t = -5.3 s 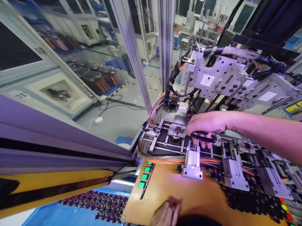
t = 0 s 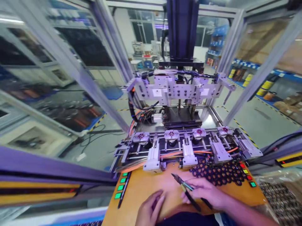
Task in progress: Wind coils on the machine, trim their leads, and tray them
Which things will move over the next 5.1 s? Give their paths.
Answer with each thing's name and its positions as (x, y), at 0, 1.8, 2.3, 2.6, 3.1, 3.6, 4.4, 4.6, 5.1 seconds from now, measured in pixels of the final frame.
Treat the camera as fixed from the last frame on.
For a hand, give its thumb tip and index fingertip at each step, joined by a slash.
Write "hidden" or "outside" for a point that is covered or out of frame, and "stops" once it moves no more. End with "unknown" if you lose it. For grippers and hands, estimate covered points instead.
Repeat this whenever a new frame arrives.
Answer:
cutting pliers: (188, 190) (180, 182) stops
wound copper coil: (141, 136) (137, 136) (146, 194) (147, 195) (147, 196) stops
wound copper coil: (172, 134) (168, 132) (156, 192) (154, 197) stops
wound copper coil: (200, 132) (200, 132) (200, 132) (200, 132) (200, 131) (203, 130) (150, 188) stops
wound copper coil: (225, 130) (225, 130) (225, 130) (225, 130) (226, 130) (227, 129) (156, 189) stops
black unwound stator core: hidden hidden hidden hidden hidden hidden hidden (201, 186) (194, 193)
left hand: (164, 198)/(165, 195) (142, 135)/(143, 131) (150, 195)/(150, 195) (151, 189)/(153, 182) (201, 137)/(201, 132) (205, 134)/(205, 131) (154, 209)/(149, 195) (161, 199)/(154, 182) (157, 217)/(152, 196)
right hand: (190, 193)/(182, 191) (166, 135)/(166, 132) (158, 196)/(157, 200) (201, 165)/(195, 160) (223, 131)/(223, 127) (224, 129)/(224, 126) (175, 204)/(173, 204) (203, 193)/(199, 189) (198, 195)/(194, 195)

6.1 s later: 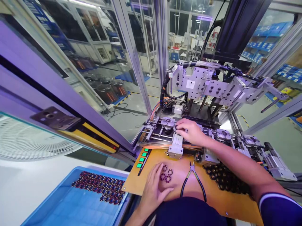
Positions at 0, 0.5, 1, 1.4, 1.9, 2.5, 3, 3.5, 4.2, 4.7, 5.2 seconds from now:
black unwound stator core: (176, 127) (168, 120) stops
black unwound stator core: hidden hidden hidden hidden hidden hidden (214, 193) (195, 187) (196, 125) stops
left hand: (171, 184)/(164, 164) (171, 181)/(168, 164) (171, 181)/(168, 164) (171, 181)/(167, 164) (164, 173)/(159, 157) (176, 133)/(171, 122) (200, 197)/(202, 181) (195, 192)/(201, 182) (165, 177)/(159, 165) stops
right hand: (176, 132)/(175, 133) (166, 122)/(167, 121) (166, 122)/(168, 122) (169, 122)/(168, 123) (182, 134)/(173, 129) (233, 202)/(226, 193) (219, 197)/(215, 195) (198, 195)/(195, 195) (197, 127)/(195, 129) stops

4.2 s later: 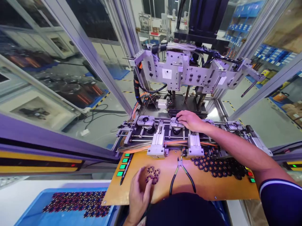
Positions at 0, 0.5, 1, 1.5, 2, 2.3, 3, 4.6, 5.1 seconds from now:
black unwound stator core: hidden hidden hidden hidden hidden hidden (201, 170) (207, 122) (207, 123)
left hand: (150, 180)/(142, 169) (150, 180)/(142, 169) (150, 179)/(144, 169) (150, 178)/(144, 168) (156, 158)/(155, 144) (180, 132)/(182, 123) (183, 191)/(185, 178) unknown
right hand: (179, 121)/(177, 124) (179, 121)/(178, 124) (179, 122)/(178, 124) (183, 125)/(176, 125) (207, 143)/(199, 131) (217, 184)/(213, 174) (201, 176)/(198, 177) (212, 124)/(206, 124) (216, 129)/(207, 126)

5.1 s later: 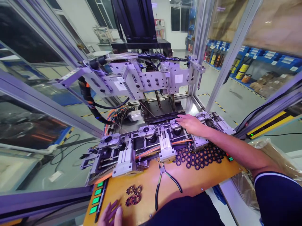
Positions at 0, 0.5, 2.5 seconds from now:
right hand: (185, 125)/(177, 125) (187, 129)/(177, 126) (204, 113)/(202, 114)

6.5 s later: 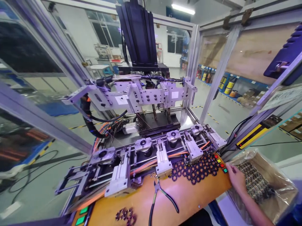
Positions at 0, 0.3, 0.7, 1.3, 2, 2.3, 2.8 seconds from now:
right hand: (226, 163)/(226, 167) (227, 165)/(228, 167) (223, 170)/(223, 165) unknown

